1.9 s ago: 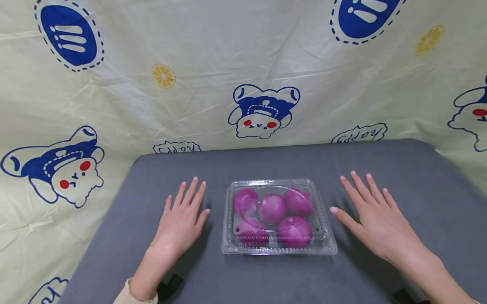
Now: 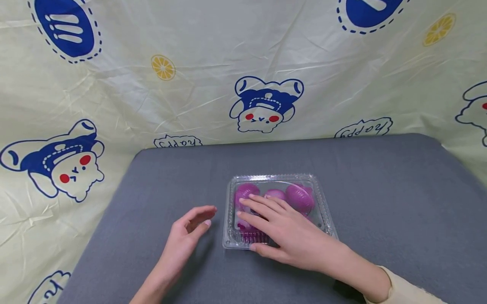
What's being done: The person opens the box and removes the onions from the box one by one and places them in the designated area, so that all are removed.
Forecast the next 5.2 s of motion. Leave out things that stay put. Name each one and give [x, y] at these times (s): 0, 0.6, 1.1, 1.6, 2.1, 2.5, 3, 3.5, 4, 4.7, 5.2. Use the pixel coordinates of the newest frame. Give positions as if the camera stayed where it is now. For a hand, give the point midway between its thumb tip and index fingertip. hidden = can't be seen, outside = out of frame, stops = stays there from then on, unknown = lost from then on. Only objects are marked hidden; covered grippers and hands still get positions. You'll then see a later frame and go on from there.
left hand: [223, 214] [232, 223] [237, 227] [237, 226] [237, 226] [236, 226] [234, 220] [236, 222] stops
right hand: [251, 230] [236, 238] [238, 243] [238, 243] [238, 244] [240, 240] [235, 240] [233, 235] [250, 230] [277, 227] [297, 225]

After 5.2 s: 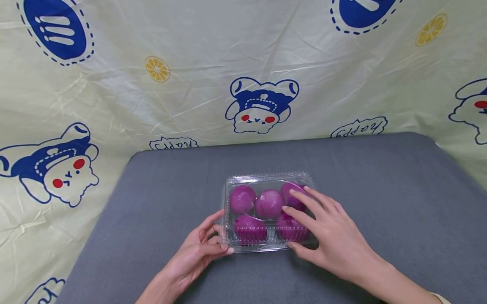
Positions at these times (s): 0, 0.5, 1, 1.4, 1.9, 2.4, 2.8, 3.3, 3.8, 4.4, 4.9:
clear plastic clamshell box: [274, 212] [274, 212] [273, 212] [273, 211] [272, 212] [272, 212] [271, 211] [270, 204] [269, 201] [269, 198] [269, 202]
right hand: [293, 226] [301, 222] [304, 221] [308, 217] [314, 218] [319, 202] [322, 171] [321, 148] [312, 142] [306, 146] [305, 157]

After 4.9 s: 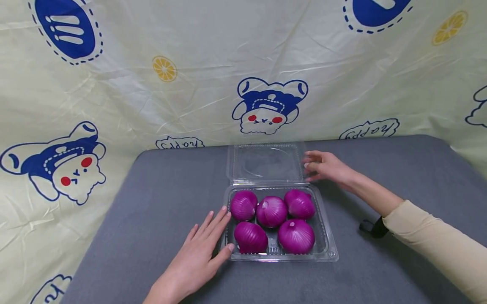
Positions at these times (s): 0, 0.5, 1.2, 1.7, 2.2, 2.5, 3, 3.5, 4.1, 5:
purple onion: [300, 204] [300, 204] [300, 204] [300, 204] [300, 204] [300, 204] [300, 205] [299, 204] [301, 199] [317, 188]
right hand: [312, 159] [313, 162] [320, 168] [324, 179] [312, 197] [306, 205] [304, 207] [303, 206] [306, 201] [320, 191]

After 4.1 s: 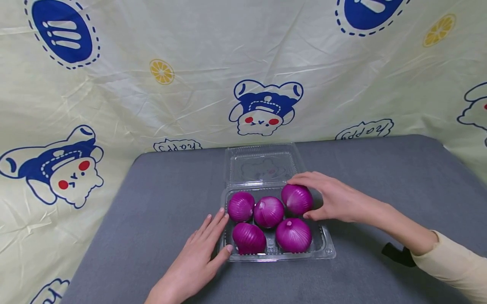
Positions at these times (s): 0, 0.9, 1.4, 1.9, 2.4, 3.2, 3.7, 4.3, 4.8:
purple onion: [297, 198] [312, 187] [325, 186] [341, 184] [348, 188] [348, 193] stops
right hand: [303, 201] [316, 190] [328, 188] [343, 187] [347, 192] [346, 195] [349, 191] [346, 190] [334, 201]

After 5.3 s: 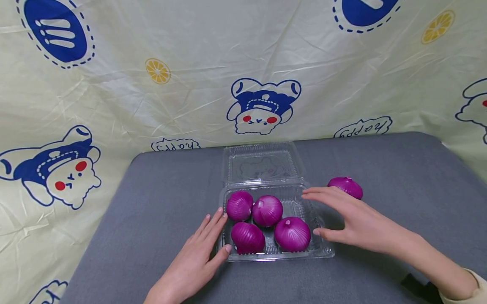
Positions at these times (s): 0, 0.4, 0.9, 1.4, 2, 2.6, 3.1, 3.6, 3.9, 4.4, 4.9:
purple onion: [292, 235] [292, 235] [292, 235] [292, 234] [293, 232] [295, 229] [301, 227] [314, 221] [329, 221] [358, 215] [382, 209]
right hand: [316, 215] [302, 226] [297, 232] [295, 233] [296, 230] [299, 226] [306, 224] [321, 217] [335, 216] [363, 212] [382, 204]

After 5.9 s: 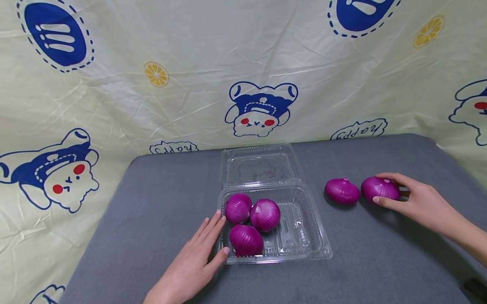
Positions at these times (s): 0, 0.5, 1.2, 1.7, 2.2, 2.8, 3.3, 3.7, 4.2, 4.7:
right hand: [381, 188] [377, 186] [379, 183] [356, 188] [323, 198] [293, 208] [277, 212] [271, 216] [272, 221] [275, 220]

